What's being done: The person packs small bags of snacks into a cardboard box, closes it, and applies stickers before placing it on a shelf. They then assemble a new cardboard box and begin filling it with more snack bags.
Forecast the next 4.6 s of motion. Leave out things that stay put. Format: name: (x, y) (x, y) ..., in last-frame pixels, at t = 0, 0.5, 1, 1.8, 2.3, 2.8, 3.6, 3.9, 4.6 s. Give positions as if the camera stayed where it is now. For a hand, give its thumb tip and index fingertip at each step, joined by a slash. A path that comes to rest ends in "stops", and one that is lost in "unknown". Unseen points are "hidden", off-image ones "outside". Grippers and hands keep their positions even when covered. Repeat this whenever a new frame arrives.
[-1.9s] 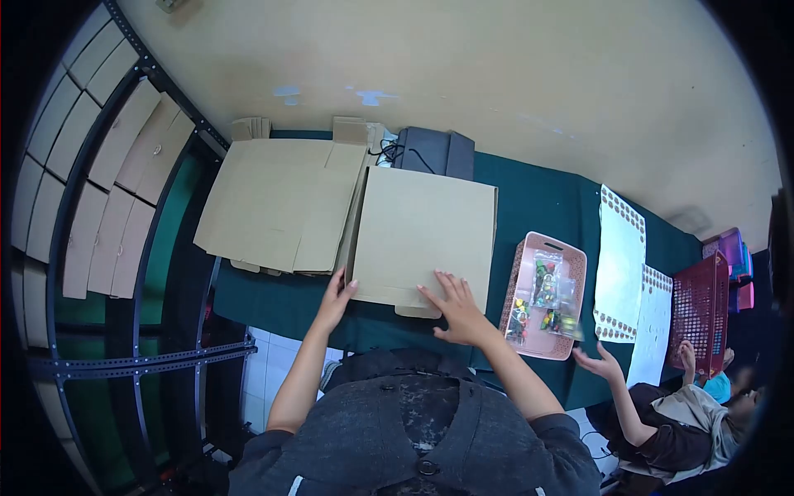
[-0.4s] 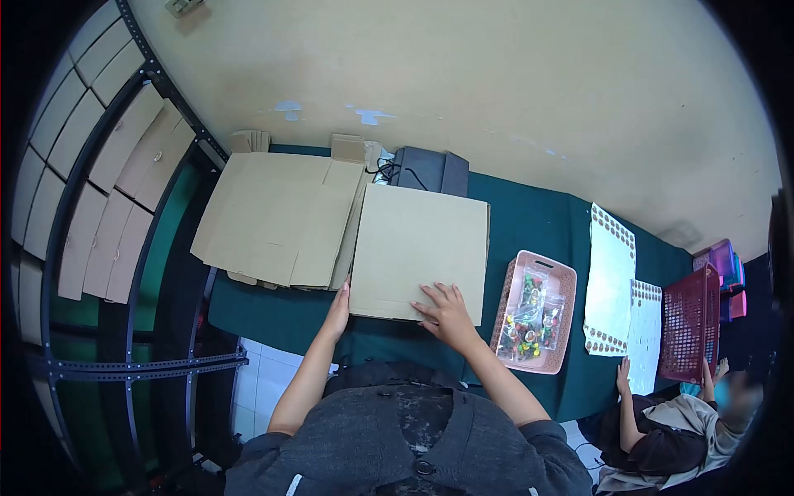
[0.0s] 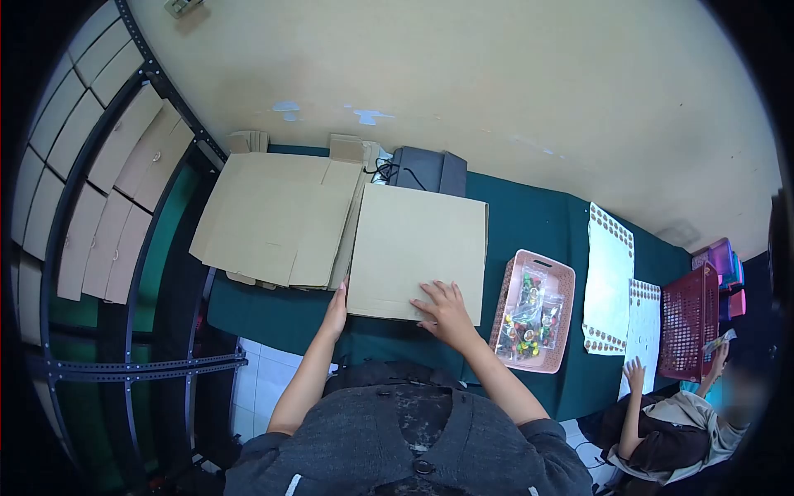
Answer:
closed cardboard box: (417, 255) (418, 256) (406, 272) (402, 280) (399, 283) (393, 289) (394, 291) (394, 291) (419, 284)
white sticker sheet: (609, 275) (609, 275) (609, 275) (614, 283) (610, 302) (608, 301) (610, 296) (608, 300) (603, 300)
round logo sticker: hidden hidden hidden hidden hidden hidden hidden (588, 247) (494, 316)
left hand: (341, 283)/(350, 277) (362, 294)/(349, 277) (361, 321)/(346, 297) (358, 328)/(341, 309) (361, 327)/(344, 310) (360, 328)/(340, 312) (362, 327)/(341, 312) (361, 328)/(342, 312) (490, 325)/(492, 306)
right hand: (423, 324)/(413, 303) (415, 324)/(410, 299) (457, 328)/(481, 310) (581, 317)/(593, 305) (595, 324)/(597, 321) (582, 249)/(581, 248) (584, 248)/(585, 249) (590, 248)/(589, 249) (497, 329)/(502, 317)

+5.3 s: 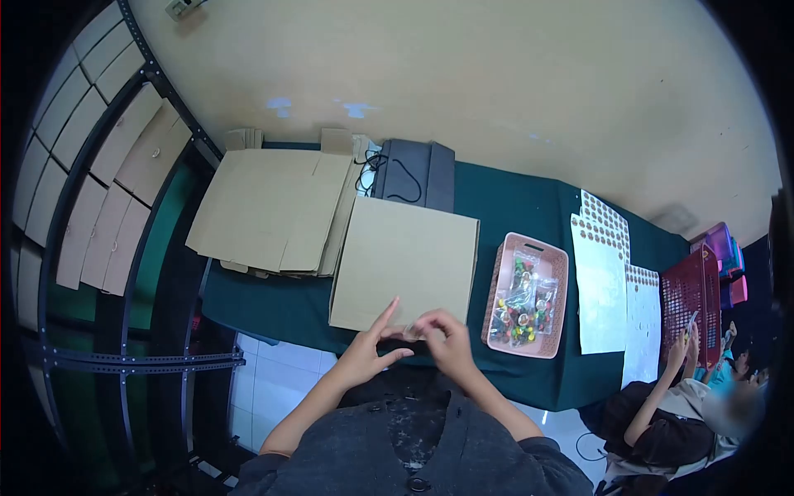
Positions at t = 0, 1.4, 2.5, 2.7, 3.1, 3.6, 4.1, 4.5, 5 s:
round logo sticker: (411, 332) (395, 334) stops
left hand: (406, 348)/(391, 297) (391, 341)/(389, 305) (392, 336)/(389, 304) stops
right hand: (422, 324)/(419, 325) (400, 337)/(405, 325) (403, 340)/(409, 328) (403, 340)/(407, 328) (396, 341)/(407, 330) (401, 337)/(413, 325) (405, 338)/(413, 324) (402, 340)/(405, 329) (403, 338)/(402, 332)

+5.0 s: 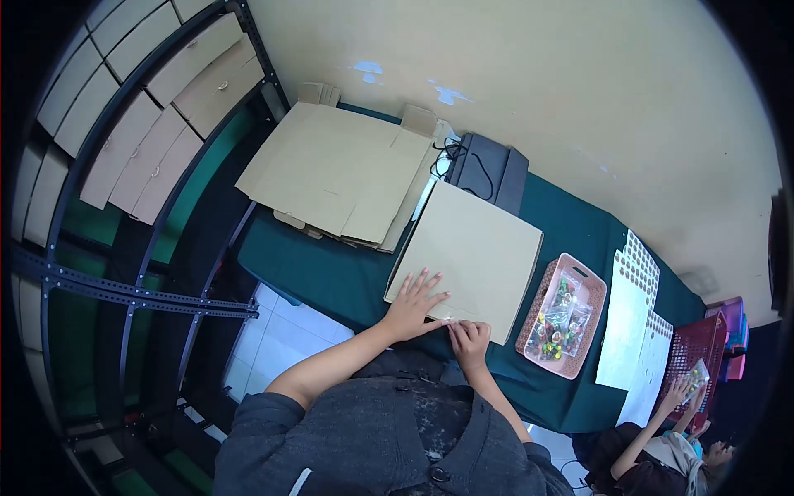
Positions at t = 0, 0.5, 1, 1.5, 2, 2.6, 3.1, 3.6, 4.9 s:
closed cardboard box: (466, 259) (469, 261) (470, 265) (440, 256) (152, 441) hidden hidden hidden hidden
round logo sticker: (448, 321) (450, 321) (451, 323) (433, 331) outside hidden hidden hidden hidden
left hand: (445, 322)/(449, 293) (441, 326)/(449, 295) (444, 326)/(445, 289) (369, 306)/(355, 292) outside unknown
right hand: (451, 330)/(454, 324) (462, 335)/(463, 325) (499, 331)/(508, 320) (497, 334)/(507, 310) (272, 463)/(266, 390) unknown

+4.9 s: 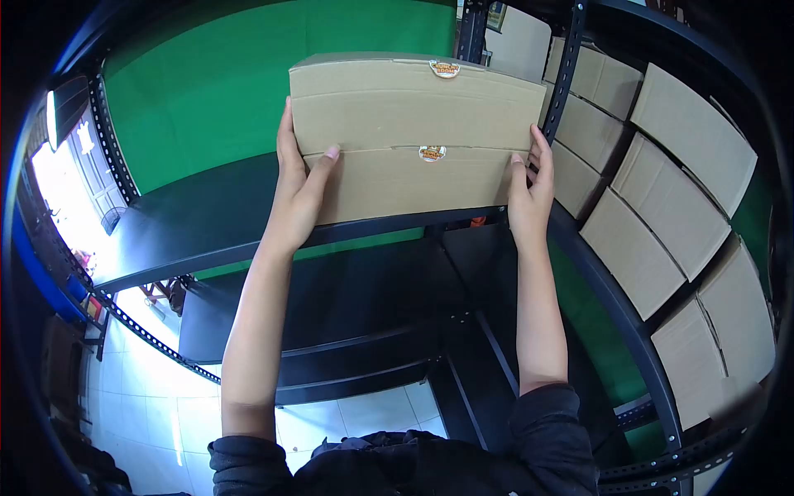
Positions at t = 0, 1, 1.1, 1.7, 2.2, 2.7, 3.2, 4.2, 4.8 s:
left hand: (333, 147)/(291, 102) (413, 460)/(439, 434) outside/(443, 485) outside outside outside outside unknown
right hand: (517, 157)/(534, 129) outside outside unknown

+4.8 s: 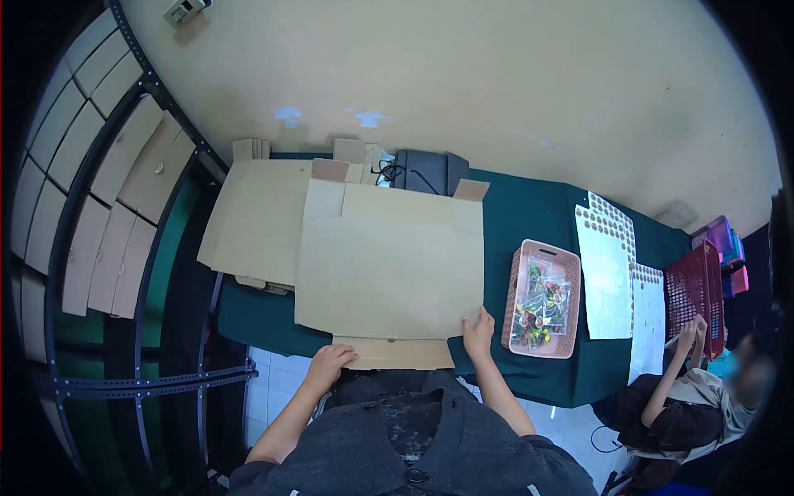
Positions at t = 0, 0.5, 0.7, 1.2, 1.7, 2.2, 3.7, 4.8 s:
foldable cardboard box: (391, 263) (395, 275) (394, 268) (400, 242) (407, 244) (423, 243) (429, 268) (421, 271)
left hand: (344, 362)/(356, 355) (348, 371)/(358, 356) (348, 369)/(357, 357) (346, 367)/(358, 356) (296, 308)/(292, 298) (351, 321)/(352, 291) (352, 348)/(353, 338) (355, 349)/(359, 339)
right hand: (463, 320)/(483, 307) (470, 318)/(469, 316) (517, 291)/(506, 289) (533, 160)/(505, 154) (483, 254)/(494, 233) (483, 348)/(478, 344) (494, 357)/(477, 367) (489, 347)/(473, 347)

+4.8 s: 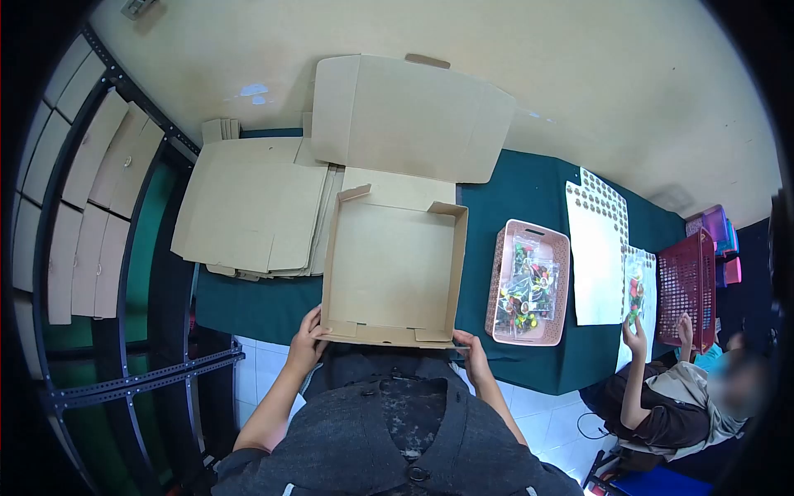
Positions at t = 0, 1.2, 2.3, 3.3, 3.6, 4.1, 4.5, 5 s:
clear bag of colorful snacks: hidden (533, 258) (533, 258) (554, 254) (451, 254) (408, 279) (409, 290) (418, 298)
left hand: (329, 338)/(331, 327) (355, 340)/(371, 329) (352, 211)/(347, 196) (342, 247)/(331, 222) (409, 275)/(409, 260) (405, 291)/(397, 274) (400, 289)/(399, 281) (419, 324)/(407, 294)
right hand: (469, 334)/(453, 333) (424, 341)/(412, 329) (446, 216)/(446, 207) (542, 267)/(561, 262) (447, 269)/(456, 260) (415, 293)/(409, 277) (423, 294)/(409, 284) (424, 295)/(417, 287)

